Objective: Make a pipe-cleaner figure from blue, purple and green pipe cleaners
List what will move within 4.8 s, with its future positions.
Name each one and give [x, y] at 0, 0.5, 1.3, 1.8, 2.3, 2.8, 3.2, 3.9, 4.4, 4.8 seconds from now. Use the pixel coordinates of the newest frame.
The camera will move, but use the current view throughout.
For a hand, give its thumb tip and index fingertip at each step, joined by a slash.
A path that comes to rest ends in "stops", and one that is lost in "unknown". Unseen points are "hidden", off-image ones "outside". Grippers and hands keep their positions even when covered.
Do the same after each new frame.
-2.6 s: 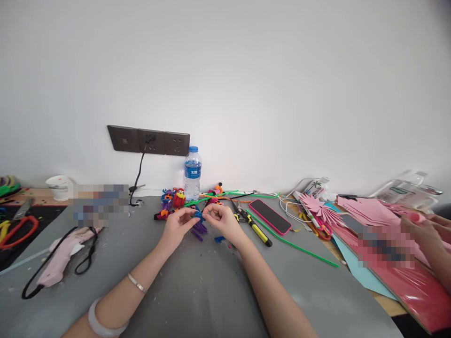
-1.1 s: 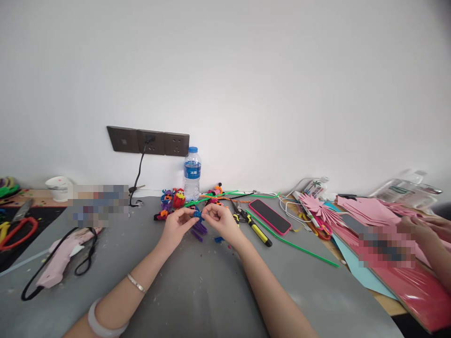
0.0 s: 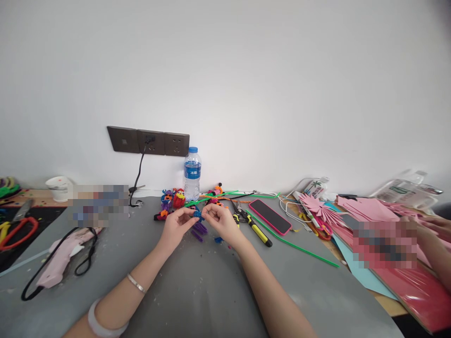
left hand: [199, 219]/[195, 216] [198, 219]/[195, 215] [198, 219]/[194, 217] [198, 219]/[194, 218] [194, 210]/[190, 209] [196, 214]/[193, 212] stops

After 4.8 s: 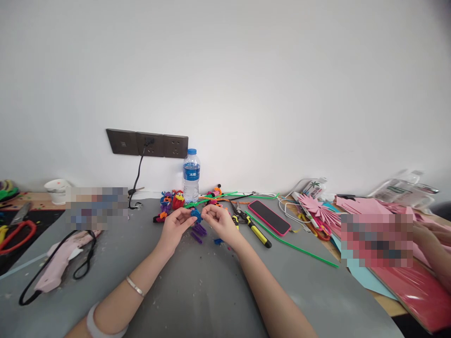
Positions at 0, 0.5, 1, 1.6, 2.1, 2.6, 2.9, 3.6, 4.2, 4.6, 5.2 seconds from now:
blue pipe-cleaner figure piece: [196, 215] [196, 215] [197, 215] [196, 215] [196, 215] [178, 203] [178, 203] [194, 210] [197, 213] stops
left hand: [197, 217]/[193, 215] [197, 217]/[192, 216] [197, 218]/[192, 217] [197, 218]/[192, 217] [197, 218]/[193, 217] [179, 204]/[173, 203] [179, 204]/[176, 204] [191, 215]/[191, 210] [194, 217]/[194, 212] stops
right hand: [201, 214]/[203, 218] [201, 215]/[203, 219] [200, 215]/[203, 219] [200, 215]/[203, 219] [201, 215]/[203, 219] [232, 193]/[233, 197] [234, 193]/[234, 198] [203, 213]/[200, 205] [201, 216]/[197, 212] [201, 214]/[199, 207] [202, 215]/[199, 207]

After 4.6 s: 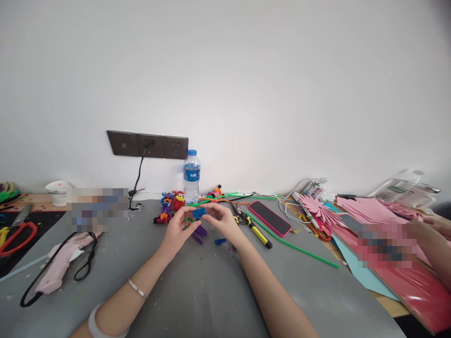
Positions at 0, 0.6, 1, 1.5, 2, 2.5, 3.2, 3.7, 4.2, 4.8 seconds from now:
pink hot glue gun: [62, 262] [62, 262] [62, 262] [62, 262] [62, 262] [62, 262] [62, 262] [62, 262] [62, 262] [68, 250]
right hand: [202, 215]/[200, 208] [203, 216]/[200, 208] [205, 216]/[202, 212] [205, 213]/[203, 213] [203, 217]/[202, 217] [202, 217]/[201, 220] [203, 212]/[199, 218] [216, 201]/[219, 219] [1, 317]/[2, 312] [29, 290]/[51, 289]

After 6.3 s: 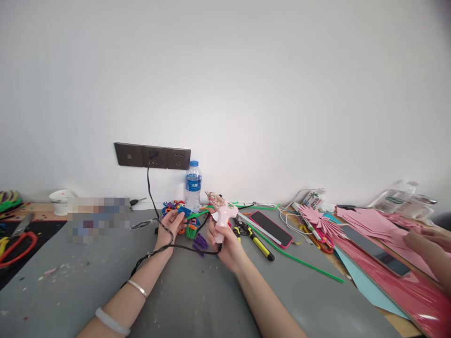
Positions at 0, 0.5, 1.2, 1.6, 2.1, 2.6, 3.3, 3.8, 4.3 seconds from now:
blue pipe-cleaner figure piece: [185, 212] [187, 215] [186, 214] [185, 213] [184, 213] [183, 212] [182, 212] [185, 214] [203, 231]
pink hot glue gun: [222, 217] [212, 223] [210, 222] [210, 221] [211, 220] [212, 220] [216, 219] [220, 212] [138, 196]
left hand: [185, 212]/[181, 213] [189, 214]/[184, 216] [189, 215]/[184, 216] [188, 215]/[183, 215] [186, 214]/[183, 214] [184, 213]/[181, 214] [182, 212]/[180, 213] [185, 214]/[182, 216] [202, 227]/[201, 225]
right hand: [216, 225]/[214, 223] [207, 227]/[201, 232] [205, 228]/[202, 236] [206, 227]/[203, 237] [206, 227]/[204, 237] [206, 227]/[205, 237] [209, 225]/[204, 231] [223, 217]/[207, 216] [123, 219]/[146, 189]

